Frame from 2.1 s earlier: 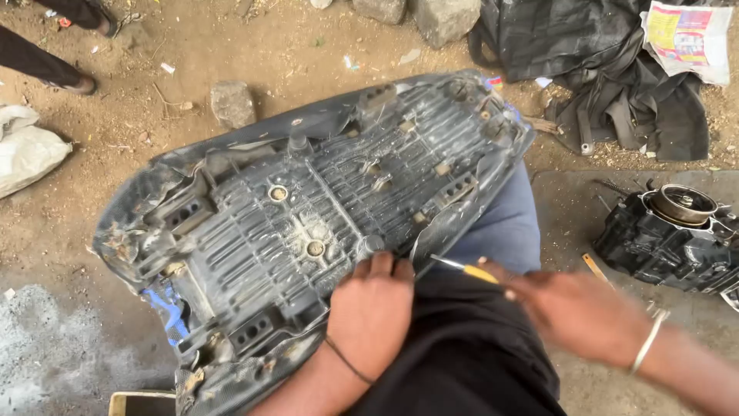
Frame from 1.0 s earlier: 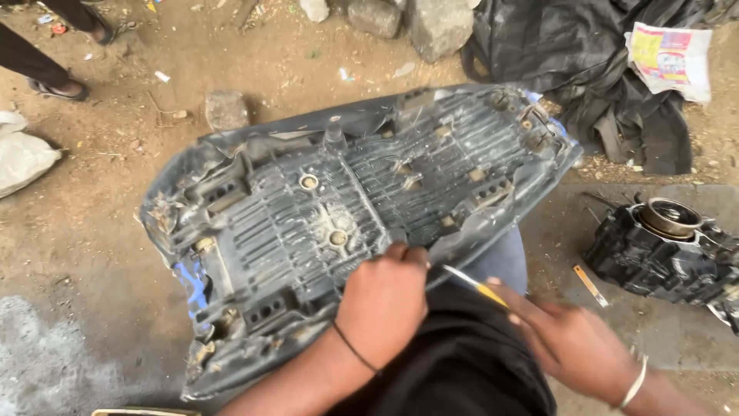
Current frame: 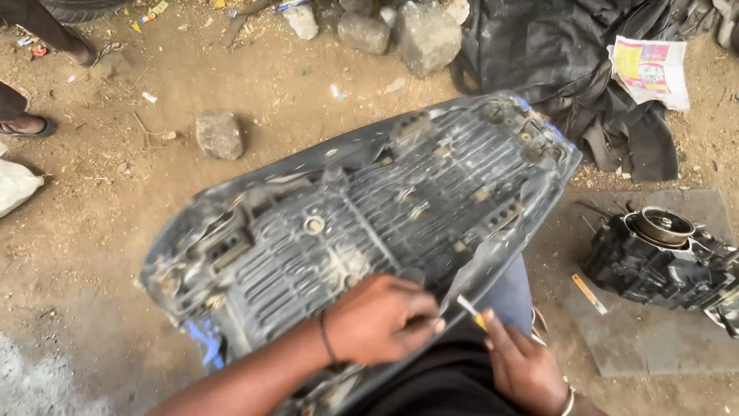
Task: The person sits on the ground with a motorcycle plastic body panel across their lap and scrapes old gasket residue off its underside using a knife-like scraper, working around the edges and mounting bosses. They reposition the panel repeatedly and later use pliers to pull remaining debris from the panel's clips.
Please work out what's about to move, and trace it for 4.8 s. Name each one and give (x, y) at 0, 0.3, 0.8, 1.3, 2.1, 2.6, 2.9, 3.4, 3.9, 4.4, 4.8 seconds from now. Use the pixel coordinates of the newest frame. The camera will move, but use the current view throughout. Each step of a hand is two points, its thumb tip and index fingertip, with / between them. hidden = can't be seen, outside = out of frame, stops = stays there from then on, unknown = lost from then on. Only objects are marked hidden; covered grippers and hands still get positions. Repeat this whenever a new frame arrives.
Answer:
black motorcycle seat with ribbed plastic base: (360, 243) (356, 255) (346, 262) (340, 260) (337, 262) (335, 267) (316, 259) (305, 250) (301, 254) (312, 259) (308, 256)
yellow scraper knife with green handle end: (483, 322) (502, 323) (495, 320) (495, 322) (476, 329) (478, 357) (460, 330) (447, 340) (463, 327) (455, 328) (441, 334)
left hand: (438, 329)/(425, 326) (457, 340)/(444, 332) (443, 330)/(412, 327) (430, 340)/(409, 334) (426, 314)/(411, 318) (411, 343)/(397, 324) (388, 322)/(387, 318) (384, 317)/(381, 309) (382, 313)/(381, 311) (386, 318)/(385, 314) (385, 321)/(380, 316)
right hand: (490, 344)/(487, 310) (526, 359)/(505, 315) (553, 349)/(496, 308) (561, 348)/(506, 321) (547, 360)/(488, 322) (513, 392)/(477, 339) (505, 339)/(458, 321) (541, 366)/(467, 340) (523, 314)/(468, 319) (492, 315)/(464, 321) (505, 292)/(447, 324)

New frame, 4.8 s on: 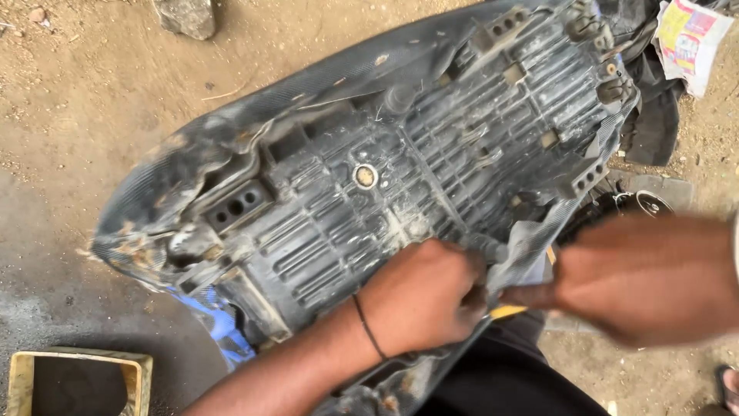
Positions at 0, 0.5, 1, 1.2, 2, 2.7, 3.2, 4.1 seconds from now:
black motorcycle seat with ribbed plastic base: (375, 206) (367, 215) (366, 217) (363, 217) (349, 225) (341, 217) (340, 205) (347, 209)
yellow scraper knife with green handle end: (510, 310) (502, 313) (520, 335) (521, 322) (553, 336) (530, 312) (532, 316) (509, 328)
left hand: (478, 299)/(466, 290) (493, 287)/(468, 279) (472, 294)/(466, 281) (477, 291)/(471, 280) (497, 253)/(474, 243) (487, 251)/(476, 242) (482, 249)/(476, 240) (489, 242)/(475, 243)
right hand: (611, 281)/(512, 298) (514, 334)/(507, 305) (577, 361)/(517, 318) (574, 327)/(517, 306) (586, 356)/(554, 303) (629, 320)/(537, 307) (629, 337)/(536, 301) (527, 349)/(506, 309)

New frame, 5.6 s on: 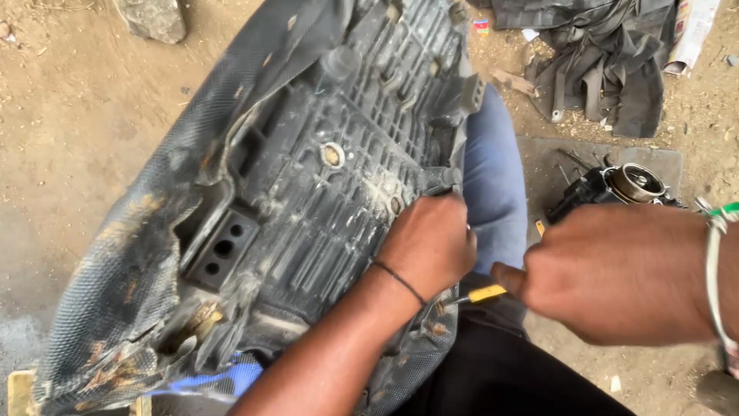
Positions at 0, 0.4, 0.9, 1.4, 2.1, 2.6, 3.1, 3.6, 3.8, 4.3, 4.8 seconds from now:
black motorcycle seat with ribbed plastic base: (318, 202) (316, 209) (327, 206) (313, 230) (330, 210) (313, 208) (306, 205) (307, 194) (313, 214) (313, 207) (350, 227)
yellow scraper knife with green handle end: (491, 291) (494, 317) (565, 276) (512, 317) (495, 324) (472, 308) (498, 300) (471, 310) (486, 305) (463, 296) (503, 312)
left hand: (469, 234)/(455, 230) (471, 238)/(456, 228) (458, 278)/(440, 278) (414, 366)/(410, 337) (402, 359)/(410, 359) (390, 369)/(401, 364) (394, 362)/(404, 354) (386, 361)/(386, 367) (387, 374)/(390, 365) (385, 359)/(395, 357) (392, 361)/(401, 356)
right hand: (579, 273)/(514, 270) (518, 339)/(491, 306) (569, 297)/(562, 260) (574, 324)/(492, 312) (547, 345)/(475, 311) (523, 349)/(472, 297) (558, 320)/(481, 294) (509, 341)/(467, 304) (496, 334)/(470, 289) (547, 296)/(472, 278) (512, 340)/(502, 300)

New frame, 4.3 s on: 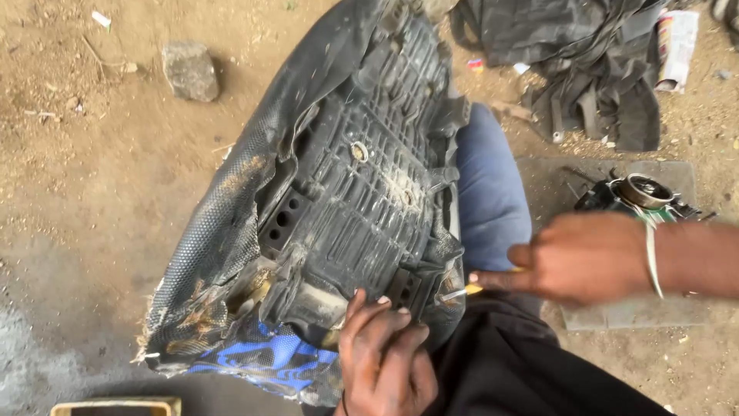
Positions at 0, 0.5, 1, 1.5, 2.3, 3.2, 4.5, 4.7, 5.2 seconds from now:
black motorcycle seat with ribbed plastic base: (337, 206) (369, 216) (349, 209) (363, 208) (367, 202) (370, 201) (371, 183) stops
yellow scraper knife with green handle end: (476, 288) (517, 304) (498, 295) (491, 309) (501, 309) (512, 307) (506, 320) (501, 309) (488, 326)
left hand: (409, 335)/(417, 329) (415, 332)/(422, 324) (446, 342)/(448, 333) (429, 350)/(428, 336) (394, 339)/(390, 330) (388, 334)/(348, 335) (365, 296)/(282, 284) (366, 299)/(279, 283) (355, 299)/(290, 281)
right hand: (552, 278)/(483, 271) (530, 330)/(514, 292) (590, 313)/(507, 289) (566, 328)/(499, 309) (560, 333)/(506, 309) (572, 330)/(516, 307) (566, 364)/(512, 307) (583, 341)/(518, 306) (534, 373)/(488, 309)

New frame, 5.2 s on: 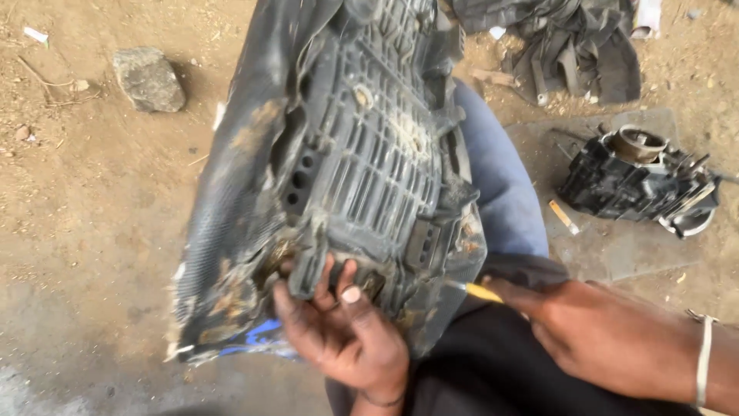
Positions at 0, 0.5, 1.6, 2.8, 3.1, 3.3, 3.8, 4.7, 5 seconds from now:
black motorcycle seat with ribbed plastic base: (352, 168) (351, 169) (345, 174) (361, 179) (357, 176) (372, 174) (414, 134) stops
yellow scraper knife with green handle end: (487, 295) (485, 288) (478, 312) (475, 300) (490, 292) (513, 270) (557, 214) (551, 202) (538, 236)
left hand: (349, 290)/(277, 281) (341, 283)/(269, 272) (363, 283)/(276, 273) (378, 280)/(283, 268) (466, 330)/(427, 290) (472, 298)/(451, 282) (504, 173)/(507, 166) (489, 144)/(479, 145) (481, 205)/(478, 168)
right hand: (539, 333)/(484, 278) (512, 313)/(492, 271) (545, 349)/(481, 308) (508, 303)/(486, 288) (523, 311)/(496, 278) (541, 299)/(512, 253) (573, 244)/(563, 203) (573, 230)/(549, 180) (558, 264)/(538, 228)

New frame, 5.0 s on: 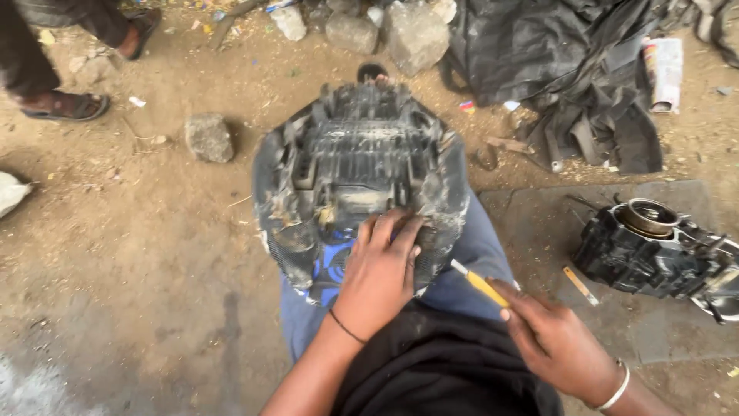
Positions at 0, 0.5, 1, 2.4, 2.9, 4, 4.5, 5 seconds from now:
black motorcycle seat with ribbed plastic base: (360, 185) (358, 188) (413, 192) (426, 183) (418, 182) (423, 173) (417, 165) (437, 173)
yellow scraper knife with green handle end: (488, 290) (452, 328) (553, 273) (507, 238) (555, 209) (485, 250) (470, 226) (474, 229)
left hand: (417, 251)/(416, 218) (419, 241)/(421, 234) (537, 215)/(521, 203) (457, 197)/(441, 226) (463, 217)/(465, 215) (454, 190)/(435, 195) (448, 184)/(437, 184) (462, 193)/(447, 195)
right hand: (505, 320)/(489, 281) (467, 352)/(456, 320) (545, 301)/(552, 270) (515, 254)/(527, 234) (544, 215)/(556, 203) (531, 293)/(497, 242) (499, 259)/(483, 220) (532, 285)/(488, 233)

